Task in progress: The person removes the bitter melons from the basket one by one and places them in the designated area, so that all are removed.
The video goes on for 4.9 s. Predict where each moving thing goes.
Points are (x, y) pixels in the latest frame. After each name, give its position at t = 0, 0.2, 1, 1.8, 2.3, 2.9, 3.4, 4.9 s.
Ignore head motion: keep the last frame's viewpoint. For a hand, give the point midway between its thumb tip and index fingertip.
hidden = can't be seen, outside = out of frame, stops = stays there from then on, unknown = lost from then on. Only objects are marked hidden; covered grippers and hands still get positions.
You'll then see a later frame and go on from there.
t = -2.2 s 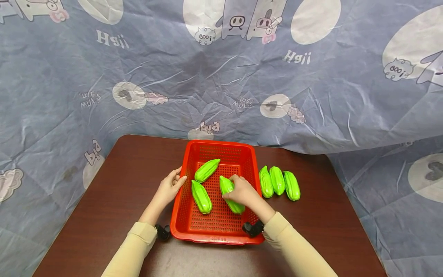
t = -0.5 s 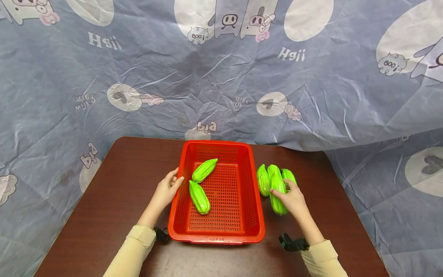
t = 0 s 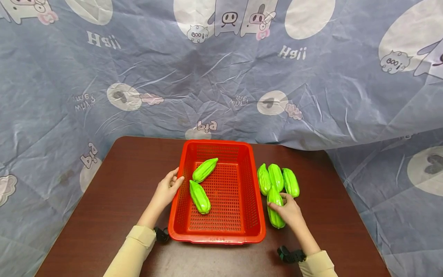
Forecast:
right hand: (280, 199) (279, 203) (277, 208) (278, 205) (277, 186) (246, 171) (217, 174) (204, 201)

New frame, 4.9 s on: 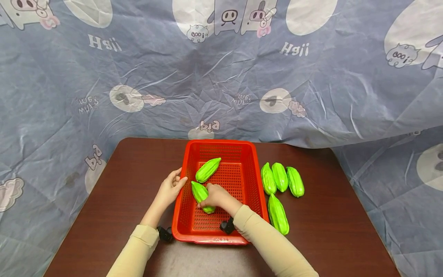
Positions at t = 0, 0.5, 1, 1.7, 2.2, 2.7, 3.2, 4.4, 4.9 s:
green bitter melon: (203, 197) (205, 195) (208, 186) (224, 172) (245, 170) (271, 176) (289, 190) (293, 211) (292, 212)
right hand: (207, 201) (208, 199) (213, 187) (228, 173) (251, 170) (278, 177) (295, 190) (299, 211) (298, 212)

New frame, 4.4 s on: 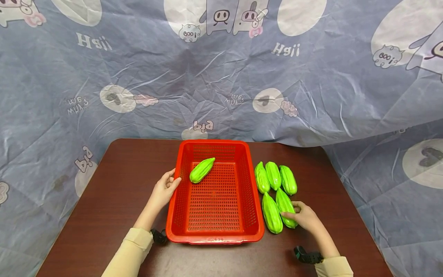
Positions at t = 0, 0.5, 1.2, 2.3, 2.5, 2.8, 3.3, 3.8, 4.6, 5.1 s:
right hand: (292, 208) (291, 210) (292, 206) (266, 170) (255, 166) (244, 164) (230, 164) (219, 166) (210, 170) (208, 169)

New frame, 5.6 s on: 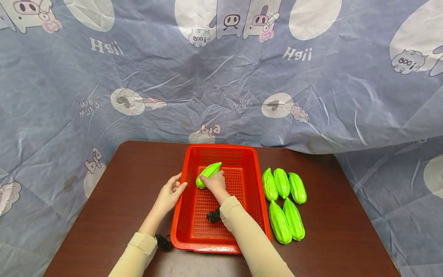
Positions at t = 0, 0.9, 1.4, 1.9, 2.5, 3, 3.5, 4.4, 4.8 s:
green bitter melon: (208, 175) (207, 177) (213, 175) (218, 173) (245, 175) (273, 180) (297, 191) (314, 217) (311, 223)
right hand: (216, 173) (214, 179) (218, 177) (225, 177) (253, 179) (282, 184) (306, 195) (323, 219) (320, 225)

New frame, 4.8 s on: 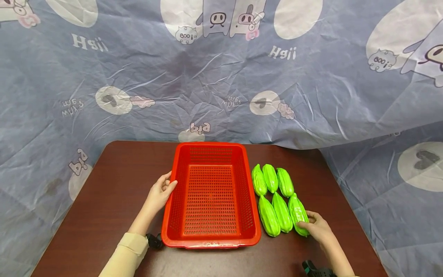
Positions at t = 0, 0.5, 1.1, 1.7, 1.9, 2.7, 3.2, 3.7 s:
right hand: (307, 217) (305, 219) (304, 217) (305, 211) (306, 208) (296, 192) (283, 183) (270, 177)

